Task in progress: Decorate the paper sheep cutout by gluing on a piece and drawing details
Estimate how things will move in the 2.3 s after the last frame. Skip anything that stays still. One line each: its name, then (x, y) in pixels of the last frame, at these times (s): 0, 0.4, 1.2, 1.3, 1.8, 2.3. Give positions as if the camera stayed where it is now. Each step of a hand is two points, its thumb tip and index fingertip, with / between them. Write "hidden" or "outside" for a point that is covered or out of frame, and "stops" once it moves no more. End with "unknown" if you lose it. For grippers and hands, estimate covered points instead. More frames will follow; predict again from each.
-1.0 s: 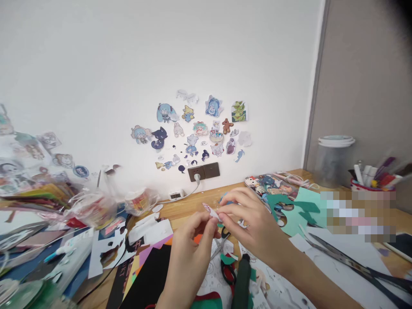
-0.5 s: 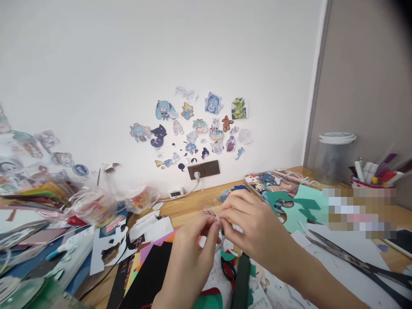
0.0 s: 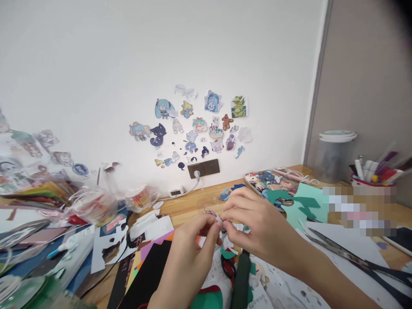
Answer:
small printed paper cutout: (214, 217) (217, 220) (220, 209) (217, 210) (215, 217) (217, 221)
left hand: (221, 222)/(222, 236) (220, 222)/(220, 235) (217, 212)/(217, 229) (216, 212)/(217, 229) (210, 208)/(212, 225) (209, 211)/(209, 213)
right hand: (224, 219)/(228, 230) (225, 217)/(230, 228) (233, 206)/(219, 205) (228, 213)/(216, 213) (222, 217)/(210, 208) (217, 231)/(210, 215)

